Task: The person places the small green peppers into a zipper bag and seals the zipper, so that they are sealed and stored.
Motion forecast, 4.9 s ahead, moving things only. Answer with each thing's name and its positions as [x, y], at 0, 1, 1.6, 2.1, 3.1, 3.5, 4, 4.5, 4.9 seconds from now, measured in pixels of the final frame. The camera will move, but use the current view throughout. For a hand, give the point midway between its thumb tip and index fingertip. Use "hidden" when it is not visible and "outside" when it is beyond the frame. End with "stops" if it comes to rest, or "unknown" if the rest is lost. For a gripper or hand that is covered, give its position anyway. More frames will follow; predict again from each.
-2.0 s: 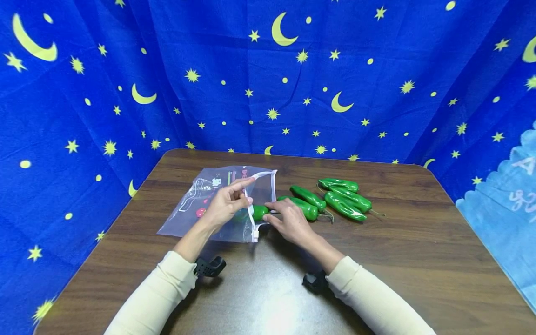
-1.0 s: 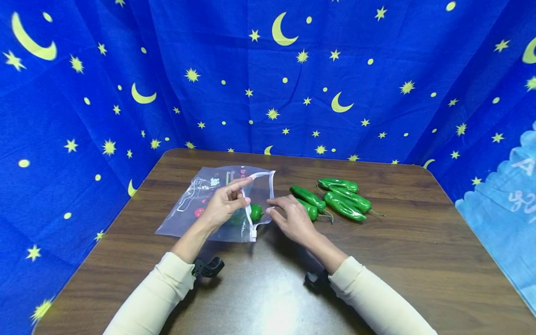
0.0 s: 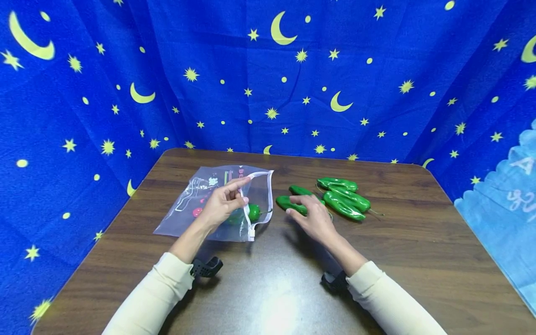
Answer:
small green pepper: [295, 205] [296, 206] [296, 206] [297, 206] [299, 206] [299, 208] [301, 209] [302, 214] [303, 217]
right hand: [287, 204] [299, 205] [303, 206] [305, 208] [309, 212] [311, 213] [313, 214] [315, 217] [317, 220]

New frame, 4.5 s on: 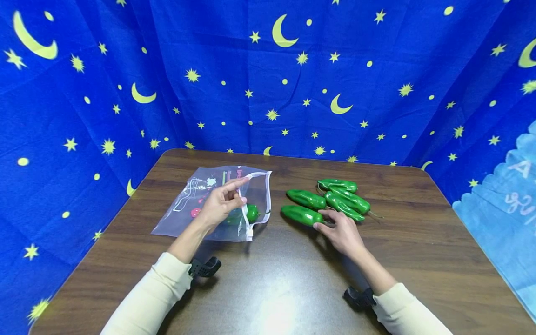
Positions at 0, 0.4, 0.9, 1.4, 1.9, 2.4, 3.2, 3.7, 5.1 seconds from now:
small green pepper: [302, 215] [303, 218] [299, 221] [291, 223] [282, 220] [274, 217] [264, 211] [258, 206] [252, 202]
right hand: [315, 218] [316, 221] [313, 225] [306, 226] [296, 223] [289, 220] [277, 213] [270, 208] [257, 201]

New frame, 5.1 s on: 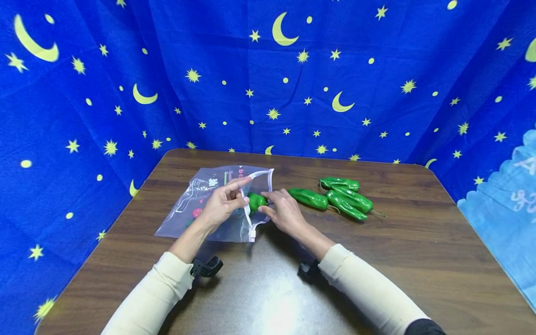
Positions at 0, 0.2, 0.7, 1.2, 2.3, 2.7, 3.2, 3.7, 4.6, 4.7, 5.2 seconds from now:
right hand: [258, 201] [256, 200] [253, 201] [259, 200] [281, 197] [290, 196] [303, 194] [310, 194] [316, 197] stops

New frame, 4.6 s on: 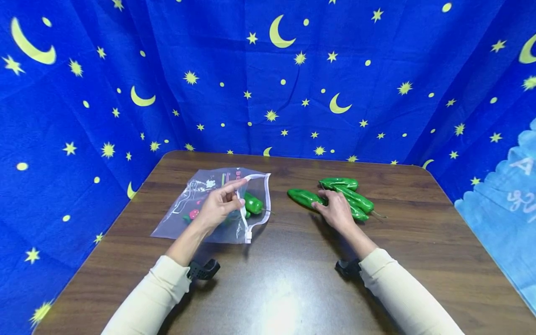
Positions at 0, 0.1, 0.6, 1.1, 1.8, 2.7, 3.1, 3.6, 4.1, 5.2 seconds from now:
small green pepper: [307, 199] [307, 198] [307, 198] [307, 198] [309, 198] [302, 205] [300, 208] [296, 211] [288, 213] [275, 210]
right hand: [314, 198] [315, 198] [317, 200] [317, 201] [319, 203] [314, 210] [312, 213] [307, 215] [301, 216] [286, 214]

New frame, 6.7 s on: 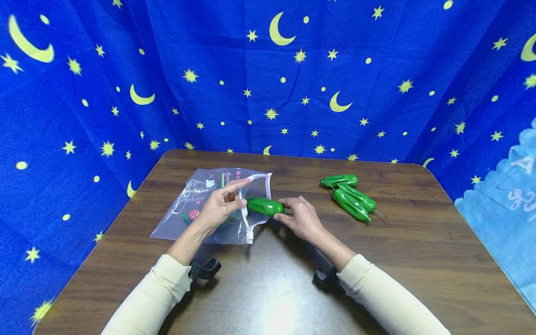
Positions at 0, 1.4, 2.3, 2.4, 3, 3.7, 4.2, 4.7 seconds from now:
small green pepper: [264, 206] [251, 204] [247, 208] stops
right hand: [275, 209] [257, 205] [260, 203] [263, 203] [281, 202] [317, 202] [339, 203] [354, 204]

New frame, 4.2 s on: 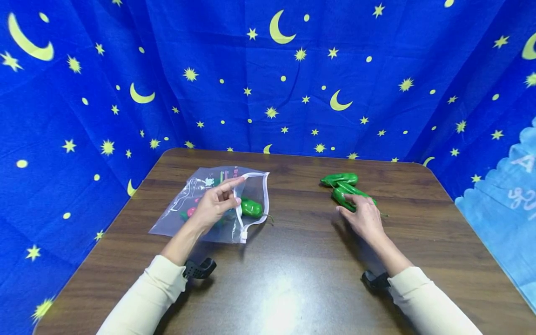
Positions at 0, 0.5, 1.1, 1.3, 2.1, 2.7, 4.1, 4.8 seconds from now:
small green pepper: [346, 200] [346, 200] [349, 202] [350, 202] [349, 203] [339, 207] [308, 220] [299, 219]
right hand: [339, 201] [354, 202] [359, 206] [359, 206] [360, 208] [351, 209] [319, 220] [309, 220]

